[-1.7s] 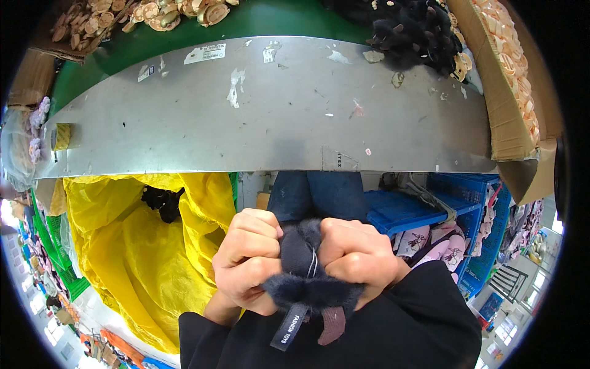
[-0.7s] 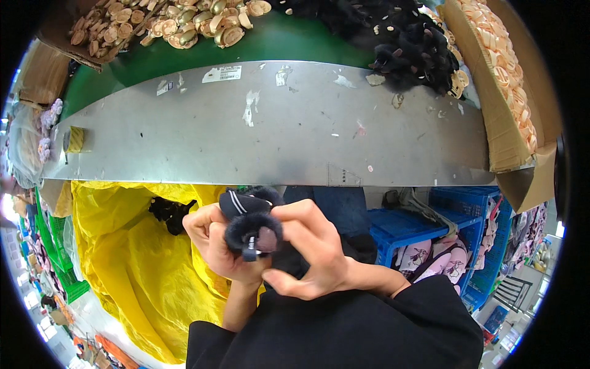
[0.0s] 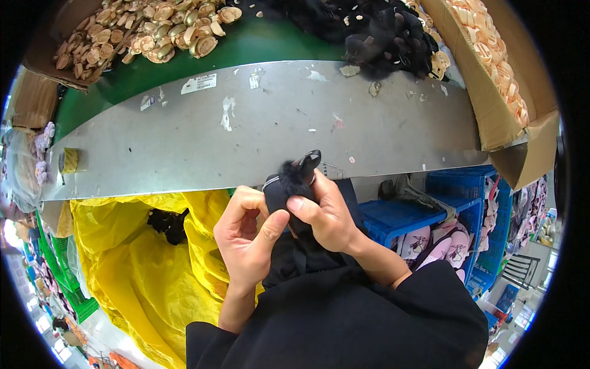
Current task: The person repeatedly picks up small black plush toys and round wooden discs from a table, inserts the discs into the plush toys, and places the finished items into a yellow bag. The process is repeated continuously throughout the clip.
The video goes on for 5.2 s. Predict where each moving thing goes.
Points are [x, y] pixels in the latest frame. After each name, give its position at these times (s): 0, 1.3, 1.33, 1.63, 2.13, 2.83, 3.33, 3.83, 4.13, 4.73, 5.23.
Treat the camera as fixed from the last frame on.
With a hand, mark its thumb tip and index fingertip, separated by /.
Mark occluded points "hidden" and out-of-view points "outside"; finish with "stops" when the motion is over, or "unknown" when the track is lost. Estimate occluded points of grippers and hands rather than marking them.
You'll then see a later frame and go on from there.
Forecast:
black plush toy with brown horns: [289, 192] [281, 208] [281, 208] [281, 213] [286, 214] [281, 204] [312, 222] [299, 221] [241, 212] [262, 205] [274, 198]
round beige slotted disc: [440, 63] [440, 63] [440, 63] [440, 63] [440, 63] [440, 63] [440, 63] [440, 63] [442, 64] [425, 66] [322, 186]
left hand: [288, 213]/[271, 211] [270, 214]/[265, 223] [271, 214]/[266, 222] [273, 219]/[266, 225] [279, 220]/[269, 224] [280, 215]/[267, 220] [304, 238]/[301, 194] [289, 218]/[278, 199] [217, 227]/[207, 191] [251, 213]/[233, 185] [286, 209]/[274, 188]
right hand: [290, 201]/[282, 184] [287, 230]/[272, 183] [288, 231]/[272, 184] [288, 231]/[265, 189] [288, 232]/[271, 217] [288, 214]/[284, 221] [316, 209]/[304, 224] [338, 226]/[308, 210] [434, 75]/[441, 67] [423, 78]/[434, 59] [330, 196]/[321, 199]

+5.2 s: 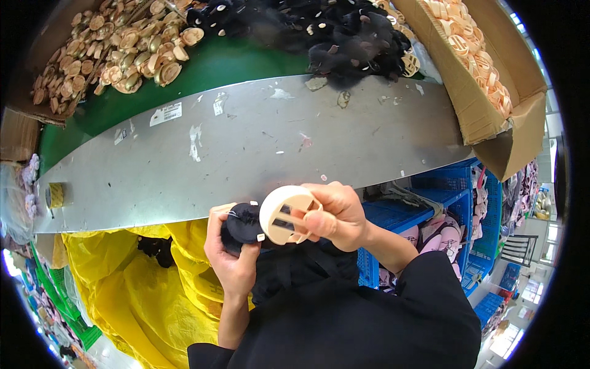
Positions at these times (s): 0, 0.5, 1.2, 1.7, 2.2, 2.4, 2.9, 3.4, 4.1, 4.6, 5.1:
black plush toy with brown horns: [247, 226] [241, 241] [262, 243] [241, 235] [242, 231] [249, 214] [249, 216] [240, 221] [238, 216] [245, 214] [237, 214]
round beige slotted disc: [289, 215] [265, 230] [283, 238] [261, 248] [259, 232] [269, 221] [259, 213] hidden hidden hidden [239, 212]
left hand: [260, 235]/[245, 215] [270, 239]/[251, 220] [278, 238]/[261, 223] [248, 229]/[239, 223] [217, 229]/[225, 201] [249, 224]/[245, 227] [261, 221]/[252, 226] [249, 220]/[247, 227] [252, 217]/[243, 223] [260, 224]/[249, 227] [221, 218]/[221, 223]
right hand: [297, 226]/[291, 226] [269, 238]/[273, 216] [273, 193]/[274, 222] [255, 229]/[259, 221] [242, 232]/[274, 226] [250, 217]/[279, 216] [265, 208]/[253, 197] [251, 208]/[242, 200] [251, 192]/[246, 200] [261, 180]/[256, 189] [239, 215]/[236, 185]

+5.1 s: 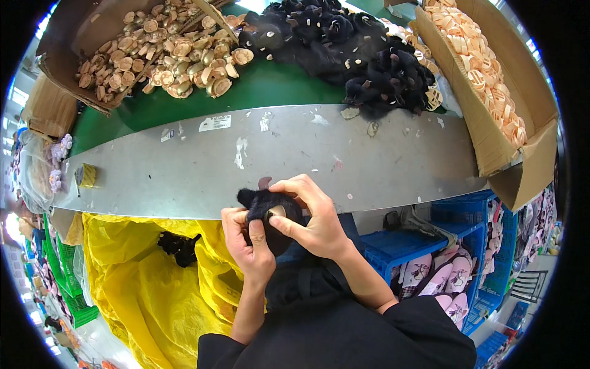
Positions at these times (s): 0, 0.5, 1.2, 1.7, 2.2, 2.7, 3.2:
black plush toy with brown horns: [273, 216] [281, 216] [263, 218] [257, 219] [229, 238] [150, 285] hidden
left hand: [259, 217]/[256, 223] [278, 223]/[265, 227] [264, 219]/[240, 195] [254, 217]/[247, 204] [218, 223]/[232, 218] [136, 261]/[145, 268] [195, 251]/[179, 245]
right hand: [275, 217]/[277, 191] [292, 200]/[289, 187] [293, 211]/[294, 193] [274, 222]/[278, 194] [284, 211]/[278, 192] [292, 208]/[283, 199] [290, 207]/[277, 203]

